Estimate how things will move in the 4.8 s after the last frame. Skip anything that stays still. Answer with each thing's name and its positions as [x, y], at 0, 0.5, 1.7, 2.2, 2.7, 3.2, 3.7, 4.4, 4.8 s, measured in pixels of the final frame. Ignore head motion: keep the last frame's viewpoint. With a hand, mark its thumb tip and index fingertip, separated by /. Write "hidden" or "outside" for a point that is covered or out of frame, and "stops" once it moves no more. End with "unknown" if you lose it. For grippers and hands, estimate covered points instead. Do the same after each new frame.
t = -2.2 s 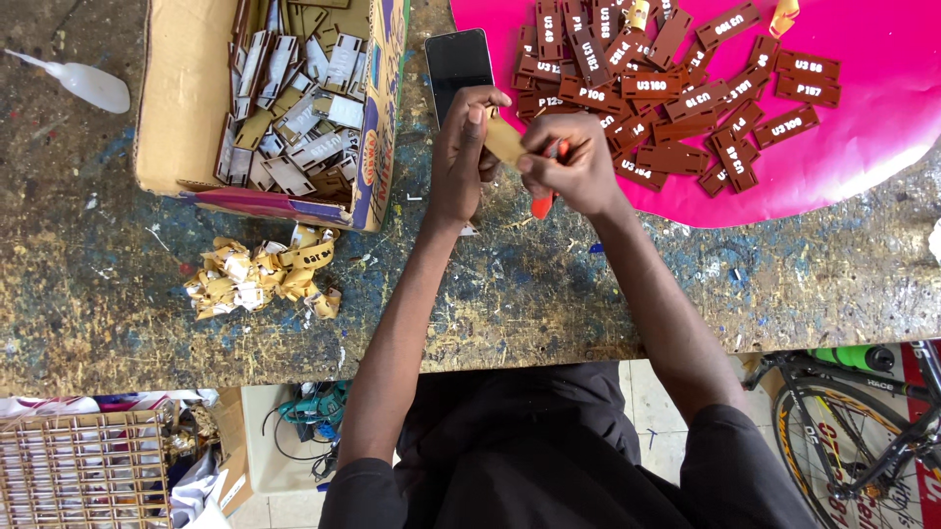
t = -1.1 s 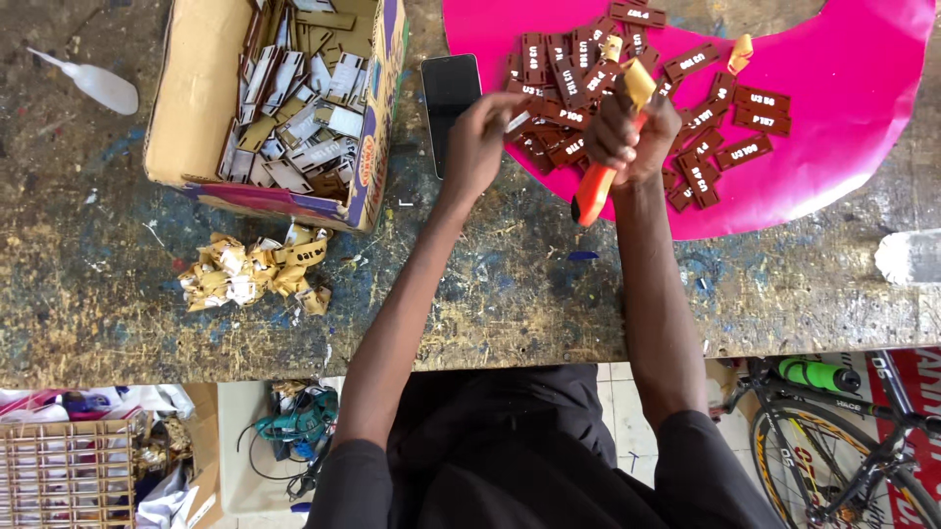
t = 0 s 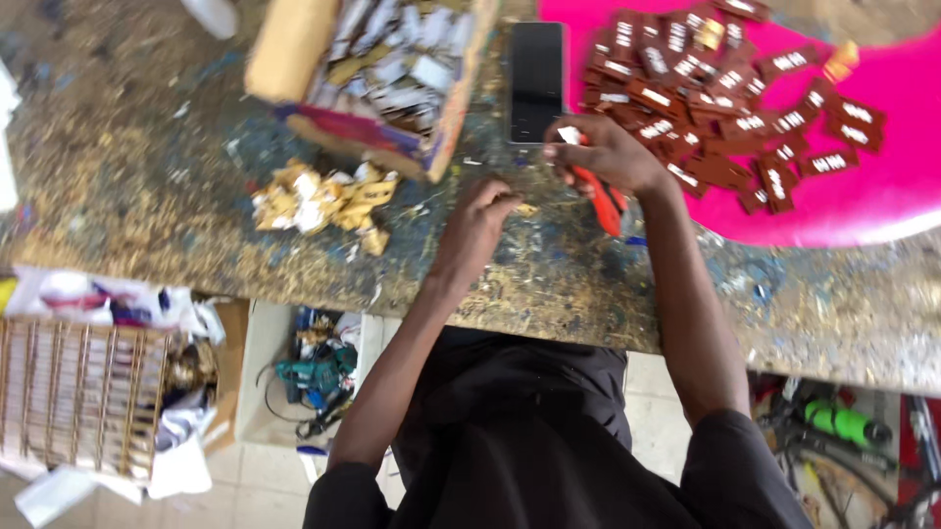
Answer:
orange utility knife: [595, 191] [588, 200] [430, 293] [280, 335] [329, 315] [390, 304] [480, 285] [524, 245] [536, 234]
clump of crumpled tan and white paper scraps: [324, 201] [327, 199] [347, 224] [127, 337] outside hidden hidden hidden hidden
left hand: [510, 211]/[520, 199] [356, 197]/[354, 183] [362, 242]/[341, 212] [132, 360]/[77, 344] outside [43, 251]/[44, 230] [419, 29]/[385, 6] [397, 67]/[408, 56] [403, 33]/[398, 14]
right hand: [551, 151]/[541, 147] [538, 164]/[536, 160] [376, 255]/[391, 264] [204, 312]/[201, 291] [268, 284]/[273, 293] [333, 271]/[336, 275] [429, 236]/[426, 242] [490, 189]/[492, 205] [510, 174]/[497, 186]

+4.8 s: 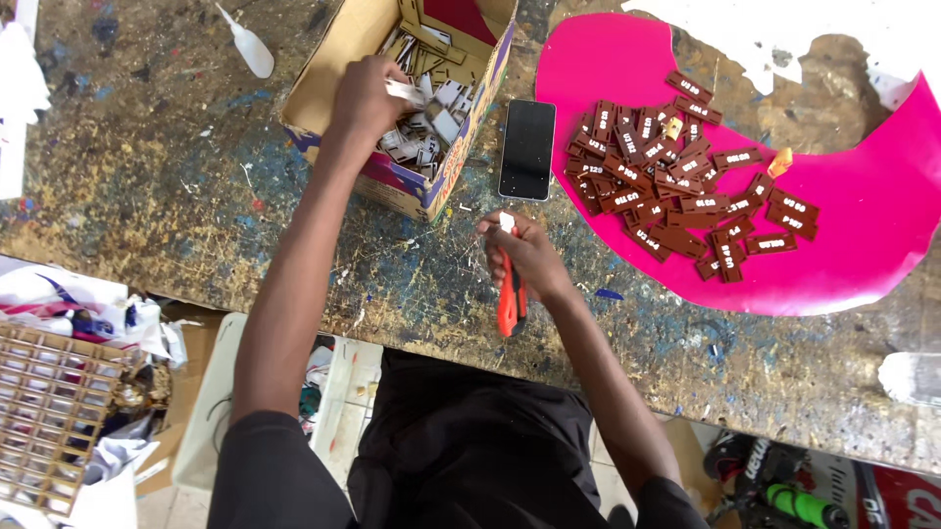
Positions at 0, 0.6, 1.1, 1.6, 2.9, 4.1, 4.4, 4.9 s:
orange utility knife: [510, 282] [572, 237] [572, 219] [589, 192] [585, 190] [580, 184] stops
brown tag marked P 178: [404, 93] [529, 228] [516, 139] [534, 153] stops
white and tan backing film: [404, 93] [529, 228] [516, 139] [534, 152] stops
left hand: [412, 100]/[410, 85] [525, 240]/[531, 219] [514, 145]/[516, 125] [546, 166]/[551, 151] [549, 167]/[552, 157] [543, 167]/[546, 147] stops
right hand: [491, 227]/[480, 236] [570, 176]/[558, 193] [569, 175]/[561, 169] [572, 176]/[568, 177] [571, 173]/[569, 191] [554, 175]/[573, 179] [551, 175]/[568, 175] [553, 178]/[568, 185]

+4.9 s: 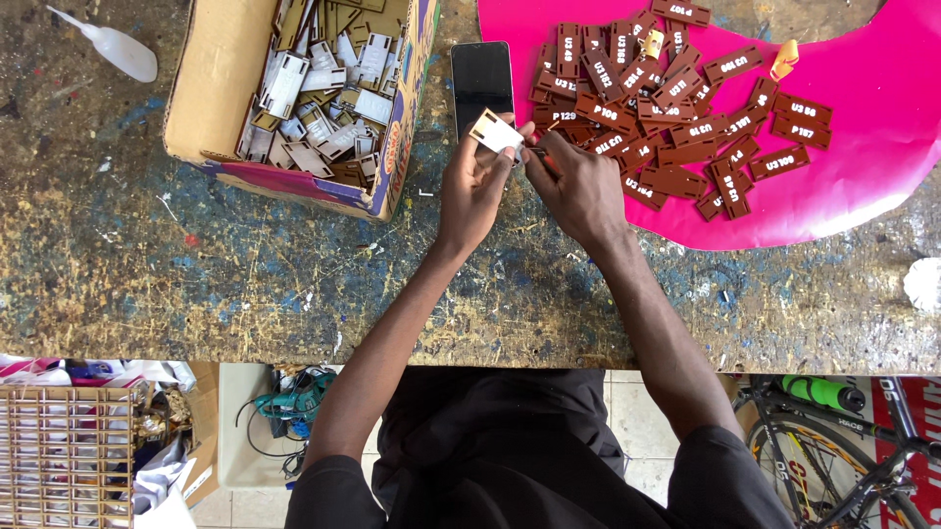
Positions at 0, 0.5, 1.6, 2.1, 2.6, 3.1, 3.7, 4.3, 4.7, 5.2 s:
orange utility knife: [550, 163] [555, 191] [552, 187] [548, 183] [564, 193] [556, 207] [558, 205] [562, 193] [578, 195] [572, 209]
brown tag marked P 178: [497, 134] [492, 137] [497, 149] [503, 166] [498, 166] [475, 136] [494, 123] [520, 123] [512, 120] [487, 108]
white and tan backing film: [497, 134] [490, 137] [499, 150] [511, 155] [519, 152] [503, 205] [522, 255] stops
left hand: [512, 154]/[512, 117] [504, 149]/[504, 103] [494, 136]/[512, 105] [504, 138]/[528, 116] [497, 138]/[523, 125] [453, 121]/[461, 94] [480, 131]/[470, 115] [507, 145]/[498, 101] [498, 141]/[503, 105] [473, 129]/[472, 95]
right hand: [521, 155]/[541, 158] [523, 158]/[530, 183] [512, 184]/[519, 143] [512, 182]/[518, 174] [524, 169]/[536, 163] [515, 220]/[510, 201] [511, 202]/[536, 197] [534, 152]/[532, 172] [554, 139]/[558, 156] [521, 230]/[531, 222]

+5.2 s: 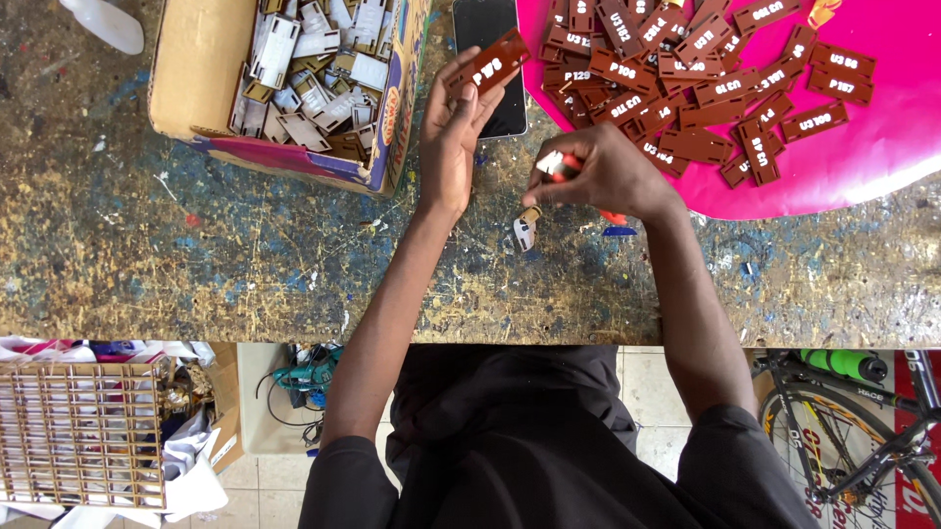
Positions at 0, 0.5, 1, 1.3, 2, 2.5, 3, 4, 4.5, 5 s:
orange utility knife: [581, 179] [548, 181] [554, 177] [555, 177] [557, 179] [567, 174] [576, 170] [554, 181] [555, 182] [563, 176]
brown tag marked P 178: [487, 69] [525, 91] [533, 93] [536, 94] [540, 96] [521, 83] [499, 75] [541, 98] [538, 100] [525, 91]
left hand: [472, 94]/[471, 55] [511, 115]/[511, 74] [514, 117]/[525, 74] [516, 119]/[528, 77] [520, 123]/[533, 82] [500, 113]/[508, 74] [481, 104]/[485, 61] [519, 121]/[532, 82] [518, 122]/[530, 85] [502, 115]/[513, 74]
right hand: [526, 203]/[536, 194] [535, 117]/[529, 148] [545, 109]/[540, 146] [544, 109]/[538, 141] [546, 105]/[543, 145] [539, 126]/[543, 143] [532, 144]/[526, 155] [537, 115]/[536, 151] [534, 120]/[537, 150] [553, 108]/[551, 136]

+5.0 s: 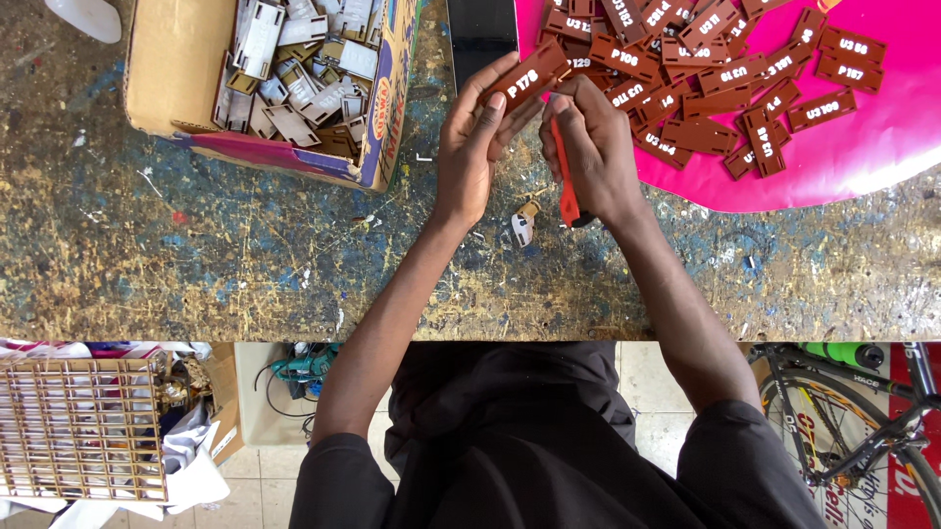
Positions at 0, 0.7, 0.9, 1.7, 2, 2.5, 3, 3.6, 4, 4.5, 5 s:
orange utility knife: [565, 169] [568, 165] [567, 165] [555, 160] [568, 148] [569, 165] [566, 165] [564, 161] [563, 162] [563, 161] [564, 153]
brown tag marked P 178: [525, 79] [536, 88] [536, 87] [511, 68] [498, 57] [542, 89] [543, 89] [537, 87] [543, 89] [545, 88] [535, 82]
left hand: [501, 105]/[512, 61] [515, 110]/[529, 70] [518, 110]/[531, 72] [488, 97]/[497, 51] [474, 88]/[481, 42] [520, 110]/[537, 70] [519, 111]/[537, 71] [517, 109]/[532, 68] [521, 110]/[538, 69] [522, 113]/[538, 71] [514, 105]/[529, 66]
right hand: [555, 98]/[552, 127] [551, 96]/[553, 128] [547, 95]/[552, 127] [538, 113]/[542, 118] [556, 105]/[553, 113] [559, 92]/[570, 112] [559, 89]/[571, 115] [555, 95]/[566, 113] stops

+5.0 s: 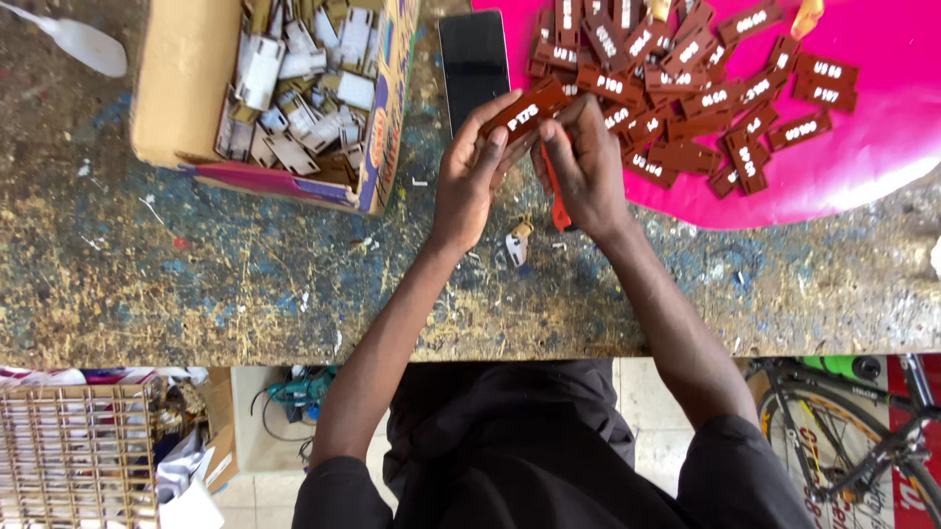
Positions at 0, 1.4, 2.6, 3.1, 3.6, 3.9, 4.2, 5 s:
orange utility knife: [553, 179] [561, 175] [548, 186] [552, 175] [553, 158] [550, 164] [553, 167] [547, 173]
brown tag marked P 178: [523, 113] [505, 101] [503, 102] [510, 105] [508, 110] [505, 109] [511, 111] [489, 102]
left hand: [505, 135]/[518, 98] [483, 122]/[496, 80] [476, 117]/[490, 78] [482, 115]/[500, 74] [481, 117]/[500, 82] [476, 116]/[497, 83] [482, 116]/[502, 85] [464, 111]/[479, 79]
right hand: [544, 128]/[554, 144] [529, 161]/[511, 147] [516, 176]/[500, 144] [521, 165]/[510, 144] [531, 153]/[520, 99] [526, 158]/[515, 130] [527, 158]/[516, 122] [520, 166]/[507, 147]

